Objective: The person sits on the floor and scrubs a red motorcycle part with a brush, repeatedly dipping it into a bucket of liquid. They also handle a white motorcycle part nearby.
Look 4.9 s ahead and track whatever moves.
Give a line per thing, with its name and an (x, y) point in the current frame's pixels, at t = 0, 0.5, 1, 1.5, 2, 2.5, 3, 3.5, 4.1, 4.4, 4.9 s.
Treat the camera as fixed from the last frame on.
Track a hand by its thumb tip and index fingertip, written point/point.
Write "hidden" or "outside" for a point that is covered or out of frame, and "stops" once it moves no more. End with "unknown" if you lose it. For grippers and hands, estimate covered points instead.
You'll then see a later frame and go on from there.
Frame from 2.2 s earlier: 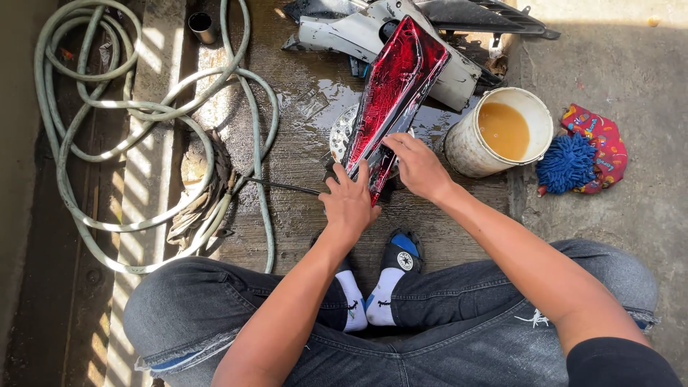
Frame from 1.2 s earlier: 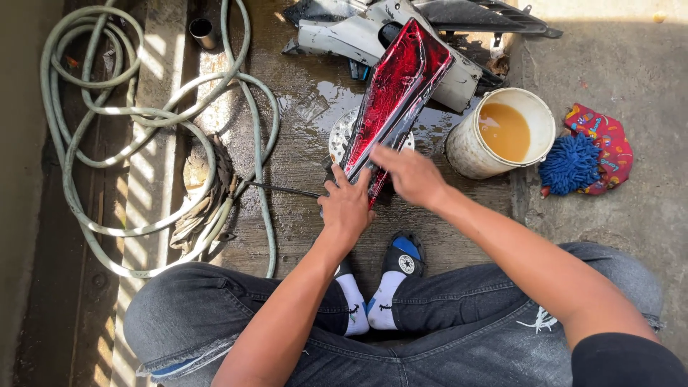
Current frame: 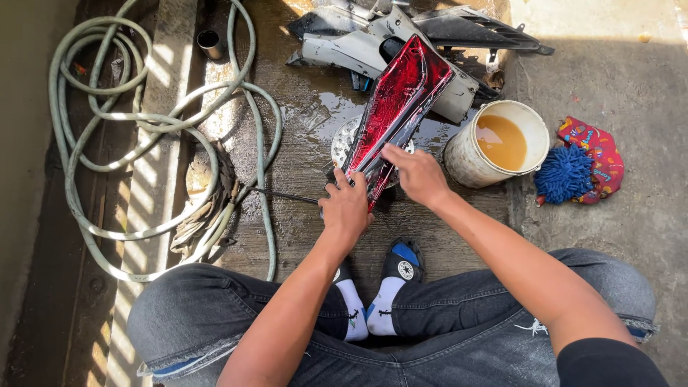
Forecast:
right hand: (404, 162)/(381, 152) (392, 189)/(373, 181) (408, 170)/(391, 160) (385, 177)/(363, 173) (382, 164)/(357, 162) (399, 158)/(378, 150) (393, 180)/(365, 176) (405, 169)/(384, 163) (409, 165)/(390, 156) (398, 162)/(378, 151) (380, 171)/(355, 167)

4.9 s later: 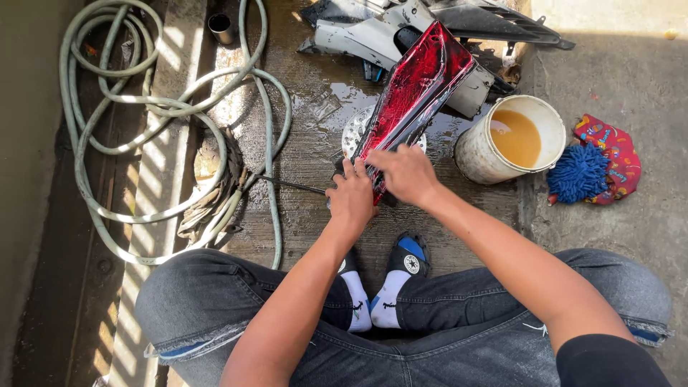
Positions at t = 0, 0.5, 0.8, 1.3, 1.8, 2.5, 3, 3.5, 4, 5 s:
right hand: (392, 163)/(366, 159) (403, 158)/(383, 152) (407, 159)/(384, 153) (409, 162)/(386, 152) (406, 179)/(379, 173) (404, 187)/(385, 182) (410, 161)/(387, 151) (396, 162)/(373, 158) (386, 163)/(363, 163) (400, 180)/(368, 171)

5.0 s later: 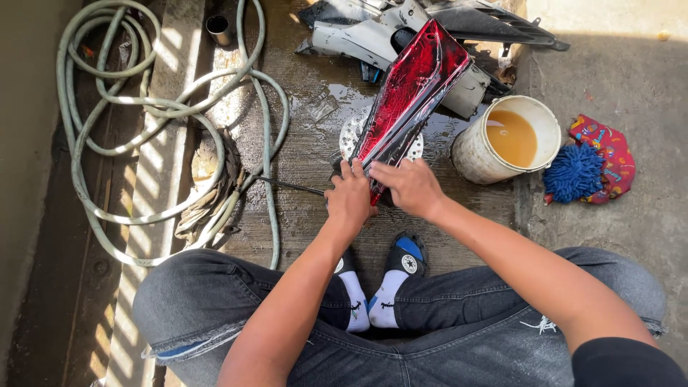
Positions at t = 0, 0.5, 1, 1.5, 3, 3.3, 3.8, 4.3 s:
left hand: (373, 211)/(352, 162) (374, 207)/(355, 158) (374, 212)/(352, 162) (374, 211)/(354, 162) (375, 210)/(354, 160) (375, 210)/(353, 160) (373, 211)/(352, 161) (362, 200)/(354, 164)
right hand: (399, 180)/(367, 170) (404, 162)/(382, 151) (405, 168)/(379, 160) (413, 165)/(390, 160) (403, 176)/(384, 164) (402, 174)/(385, 164) (396, 181)/(373, 179) (403, 167)/(385, 158)

